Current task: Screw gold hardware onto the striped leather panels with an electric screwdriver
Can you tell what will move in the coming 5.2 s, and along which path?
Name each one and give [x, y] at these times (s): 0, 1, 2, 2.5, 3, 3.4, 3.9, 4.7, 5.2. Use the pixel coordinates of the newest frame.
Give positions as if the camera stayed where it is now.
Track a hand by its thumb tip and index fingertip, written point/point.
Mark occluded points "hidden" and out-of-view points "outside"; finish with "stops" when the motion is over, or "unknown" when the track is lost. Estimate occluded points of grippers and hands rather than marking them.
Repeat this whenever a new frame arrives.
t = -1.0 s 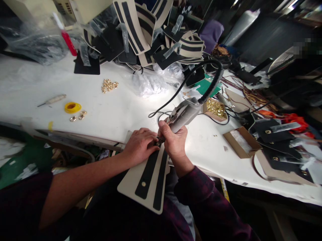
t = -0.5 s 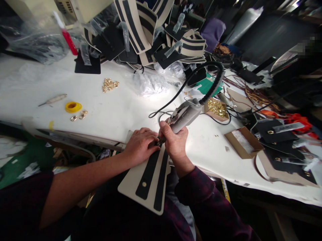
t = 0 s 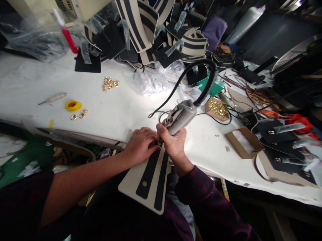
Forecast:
grey electric screwdriver: [180, 118] [180, 120] [178, 117] [175, 120] [184, 127] stops
striped beige and black leather panel: [147, 173] [149, 173] [148, 172] [158, 174] [185, 183] [184, 220] [206, 205] [177, 182] [180, 182]
left hand: [158, 146]/[159, 141] [158, 146]/[160, 141] [158, 147]/[159, 140] [158, 145]/[161, 133] [176, 164]/[167, 144] [160, 176]/[179, 184] unknown
right hand: [157, 123]/[161, 133] [155, 128]/[162, 137] [158, 121]/[163, 132] [177, 127]/[179, 118] [201, 183]/[191, 176] outside/[214, 229] outside/[219, 218] [191, 206]/[184, 200] [191, 207]/[182, 202]

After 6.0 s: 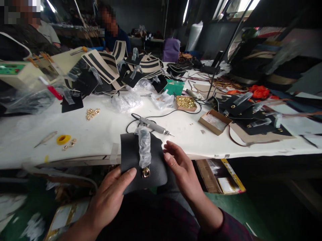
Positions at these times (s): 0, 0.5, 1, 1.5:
left hand: [135, 170]/[141, 164] [135, 152]/[141, 148] [140, 164]/[145, 162] [138, 161]/[143, 157]
right hand: [165, 156]/[164, 147] [158, 167]/[155, 163] [143, 155]/[145, 152] [152, 155]/[145, 151]

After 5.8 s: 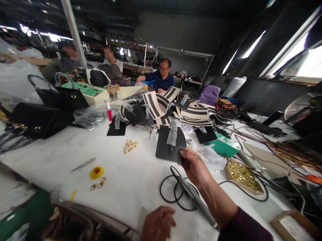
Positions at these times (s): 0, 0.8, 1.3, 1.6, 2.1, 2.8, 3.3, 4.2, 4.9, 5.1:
striped beige and black leather panel: [170, 144] outside outside outside outside outside outside outside outside outside
gold metal clasp: [104, 179] [104, 179] [103, 183] [118, 186] outside outside outside outside hidden hidden
left hand: [170, 211]/[176, 213] outside outside outside outside outside outside outside outside outside
right hand: [181, 153]/[180, 152] [109, 181]/[106, 178] [106, 181]/[103, 181] [112, 190]/[116, 189] outside outside outside outside outside outside

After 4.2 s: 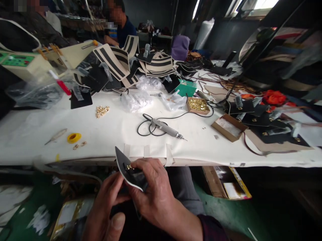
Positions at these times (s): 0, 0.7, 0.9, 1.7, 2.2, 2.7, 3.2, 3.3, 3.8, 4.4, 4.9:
striped beige and black leather panel: [131, 174] [154, 193] [154, 190] [158, 183] [156, 184] [154, 185] [157, 187] stops
left hand: [117, 209]/[124, 174] [154, 167]/[155, 158] [153, 167]/[156, 159] [156, 158]/[157, 153] stops
right hand: [130, 185]/[129, 170] [159, 162]/[156, 160] [159, 163]/[158, 163] [161, 157]/[161, 155] [162, 154]/[163, 156] [162, 154]/[164, 158] [171, 149]/[172, 148] [187, 141]/[186, 142] [205, 131]/[203, 130] [202, 136]/[201, 137] [201, 136]/[201, 137]

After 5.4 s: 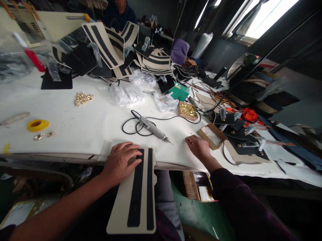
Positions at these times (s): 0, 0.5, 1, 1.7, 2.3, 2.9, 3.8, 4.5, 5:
grey electric screwdriver: [153, 129] [153, 129] [153, 129] [153, 129] [153, 129] [153, 129] [151, 127] [163, 130] [150, 132]
striped beige and black leather panel: [134, 190] [135, 190] [136, 190] [135, 191] [135, 190] [137, 188] [136, 189] [138, 190] [138, 184]
tiny gold screw: [186, 139] [166, 143] [140, 153] [140, 152] [139, 151] [140, 152] hidden hidden hidden
right hand: [187, 140]/[187, 142] [167, 146]/[167, 148] [142, 155]/[140, 158] [142, 156]/[140, 157] [141, 156]/[142, 153] [140, 156]/[142, 154] [154, 133]/[155, 128] [165, 129]/[159, 131] [153, 141]/[156, 132]

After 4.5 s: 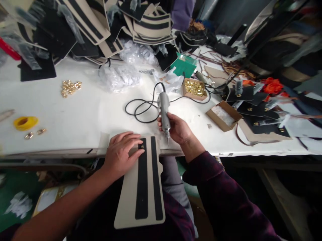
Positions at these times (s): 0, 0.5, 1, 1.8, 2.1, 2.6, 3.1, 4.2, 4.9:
grey electric screwdriver: [165, 115] [150, 118] [151, 118] [156, 123] stops
striped beige and black leather panel: [141, 181] [141, 175] [140, 178] [140, 182] [141, 181] [141, 173] [142, 168] [142, 167] [142, 170]
right hand: [166, 113]/[160, 117] [154, 129]/[156, 118] [154, 130]/[152, 126] [142, 143]/[140, 145] [172, 126]/[171, 126] [197, 126]/[194, 127] [201, 117]/[199, 117] unknown

